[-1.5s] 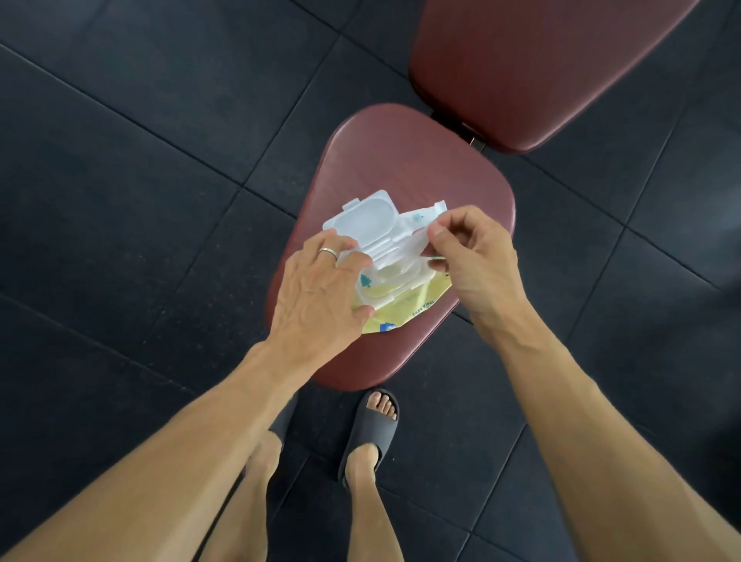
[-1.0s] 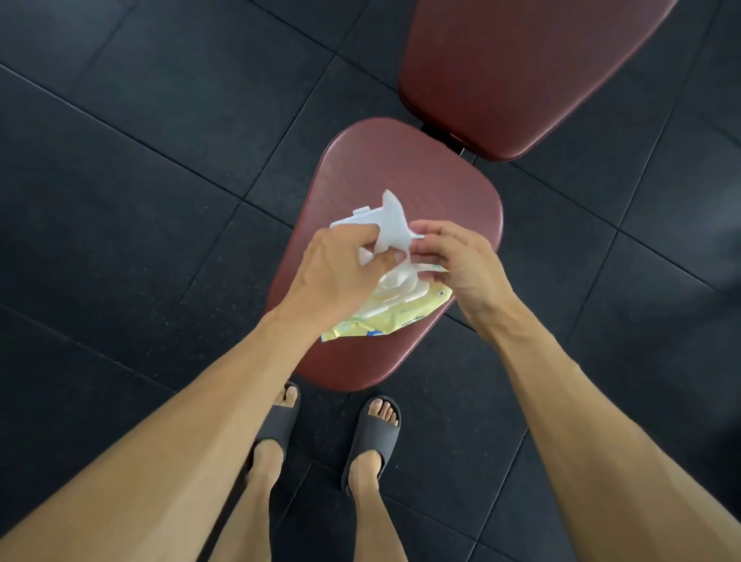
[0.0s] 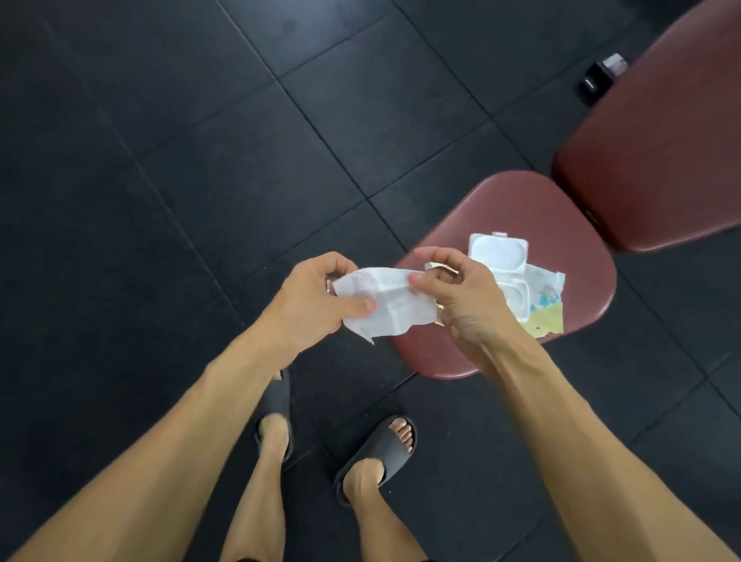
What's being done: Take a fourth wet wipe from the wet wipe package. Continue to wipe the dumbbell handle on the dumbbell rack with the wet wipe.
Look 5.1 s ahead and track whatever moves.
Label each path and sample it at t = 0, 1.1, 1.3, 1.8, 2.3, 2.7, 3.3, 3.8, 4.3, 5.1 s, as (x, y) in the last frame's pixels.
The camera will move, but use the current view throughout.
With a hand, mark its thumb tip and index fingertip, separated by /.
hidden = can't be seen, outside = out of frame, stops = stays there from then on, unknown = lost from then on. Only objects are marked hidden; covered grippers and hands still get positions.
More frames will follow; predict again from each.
white wet wipe: (386, 300) outside outside outside outside outside outside outside outside outside
left hand: (372, 307)/(359, 289) outside outside outside outside outside outside outside outside outside
right hand: (403, 278)/(410, 257) outside outside outside outside outside outside outside outside outside

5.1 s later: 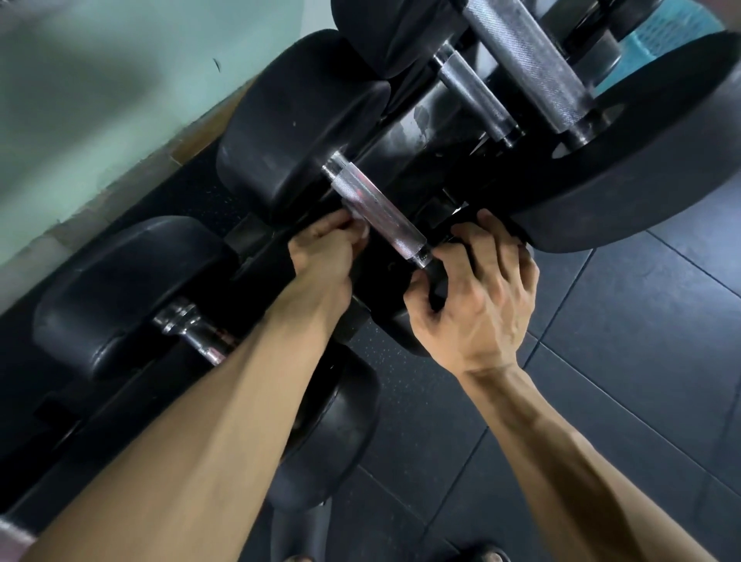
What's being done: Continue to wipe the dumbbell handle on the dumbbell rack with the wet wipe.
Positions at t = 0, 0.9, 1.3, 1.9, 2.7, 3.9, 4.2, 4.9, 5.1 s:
white wet wipe: (354, 216) (376, 233) (386, 241) (391, 237) (360, 220) (349, 193) (348, 183) (356, 185) (414, 234)
left hand: (364, 228)/(354, 210) (377, 236)/(376, 209) (385, 259)/(391, 240) (391, 256)/(395, 236) (372, 231)/(362, 220) (361, 195)/(352, 193) (353, 184)/(344, 180) (355, 194)/(360, 185) (414, 248)/(423, 254)
right hand: (426, 266)/(441, 257) (424, 270)/(440, 261) (424, 287)/(468, 238) (419, 307)/(489, 246) stops

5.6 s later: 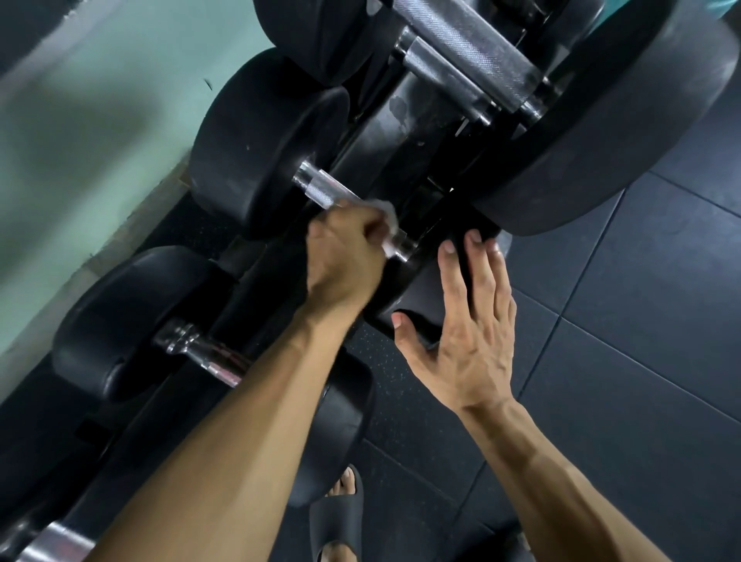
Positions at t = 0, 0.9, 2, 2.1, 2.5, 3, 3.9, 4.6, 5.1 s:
white wet wipe: (380, 219) (396, 240) outside outside (450, 50) (380, 140) (343, 186) (359, 200) (338, 178)
left hand: (375, 225)/(392, 225) (391, 241)/(397, 234) outside outside (443, 113)/(415, 133) (426, 189)/(405, 230) (409, 214)/(400, 244) (410, 225)/(400, 248) (408, 229)/(409, 247)
right hand: (401, 305)/(456, 238) (410, 308)/(453, 242) outside outside (453, 75)/(466, 59) (374, 155)/(377, 148) (355, 184)/(351, 200) (364, 206)/(360, 212) (345, 193)/(347, 177)

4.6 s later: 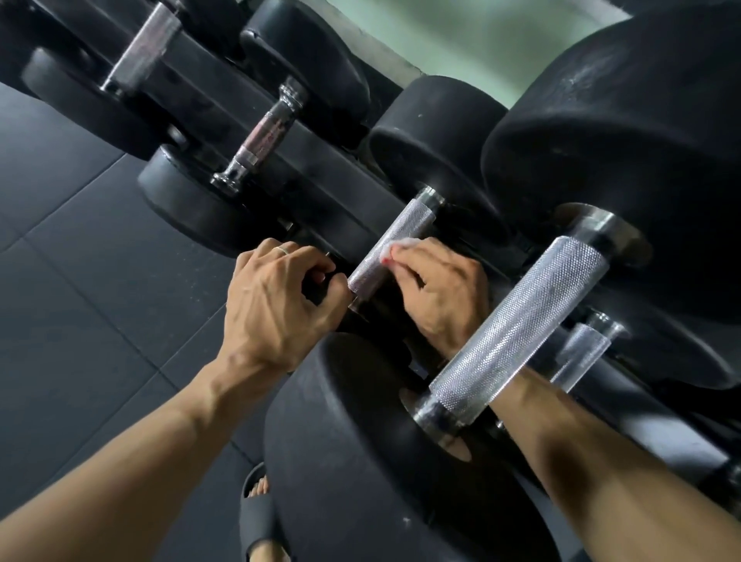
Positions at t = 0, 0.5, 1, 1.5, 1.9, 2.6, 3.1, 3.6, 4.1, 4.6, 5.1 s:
white wet wipe: (398, 249) (427, 233) (413, 238) (402, 257) (384, 281) (402, 261) (412, 253) (407, 260) (396, 246) (394, 224) (385, 235)
right hand: (391, 253)/(386, 250) (414, 243)/(425, 240) (400, 245)/(415, 240) (392, 268)/(404, 263) (373, 292)/(382, 286) (397, 275)/(403, 251) (407, 261)/(413, 243) (397, 275)/(400, 259) (403, 266)/(398, 241) (433, 241)/(407, 225) (423, 249)/(402, 242)

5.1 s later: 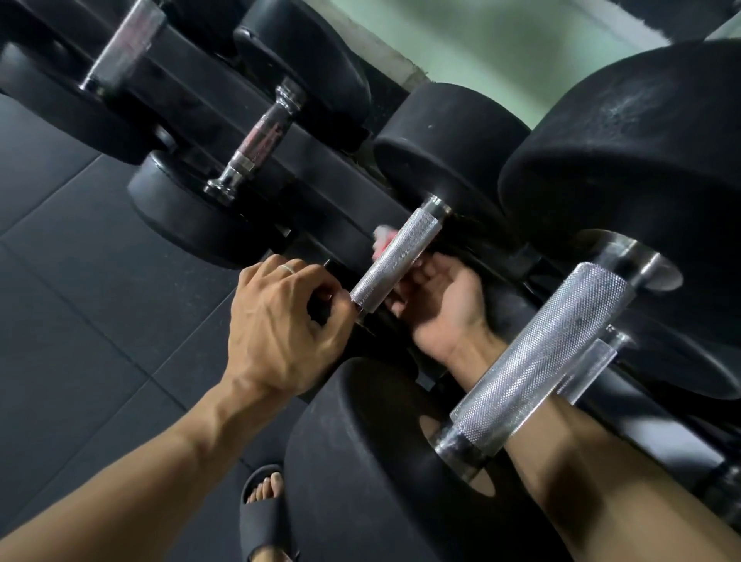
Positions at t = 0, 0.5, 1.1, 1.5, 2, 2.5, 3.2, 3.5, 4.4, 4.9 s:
white wet wipe: (388, 243) (364, 276) (390, 303) (410, 322) (693, 506) (184, 187) (186, 141) (275, 151) (278, 120) (280, 117)
left hand: (342, 291)/(338, 304) (341, 293)/(336, 306) (339, 293)/(337, 304) (348, 298)/(341, 314) (339, 342)/(334, 326) (193, 183)/(177, 161) (182, 146)/(174, 142) (204, 173)/(175, 172) (192, 165)/(172, 166) (192, 166)/(175, 167)
right hand: (426, 258)/(406, 252) (404, 284)/(378, 269) (379, 318)/(368, 307) (419, 332)/(406, 324) (704, 506)/(719, 468) (238, 190)/(175, 108) (192, 127)/(201, 130) (279, 143)/(280, 150) (274, 128)/(277, 114) (278, 123)/(278, 111)

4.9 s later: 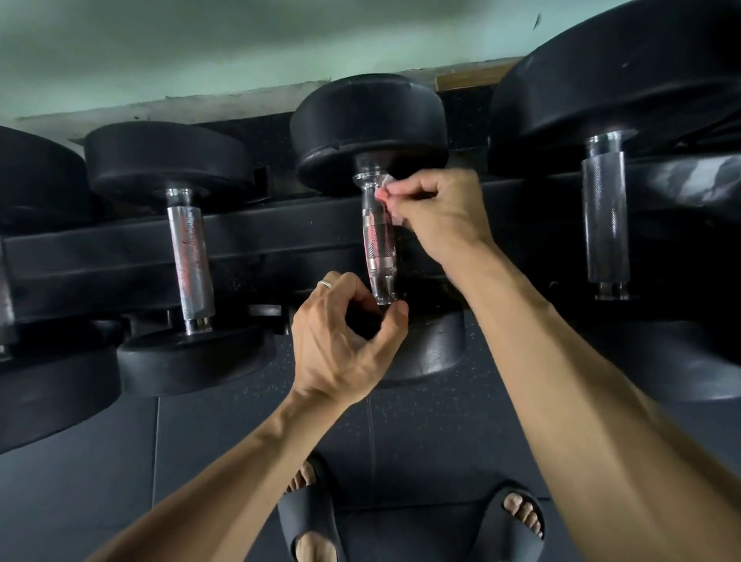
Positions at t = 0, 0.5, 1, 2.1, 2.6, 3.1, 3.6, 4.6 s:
white wet wipe: (387, 197) (392, 245) (399, 274) (392, 257) (397, 226) (402, 249) (398, 212) (369, 226)
right hand: (386, 204)/(384, 193) (400, 256)/(391, 252) (399, 283)/(398, 276) (405, 258)/(398, 253) (399, 232)/(393, 216) (408, 267)/(393, 246) (399, 227)/(388, 202) (392, 247)/(383, 224)

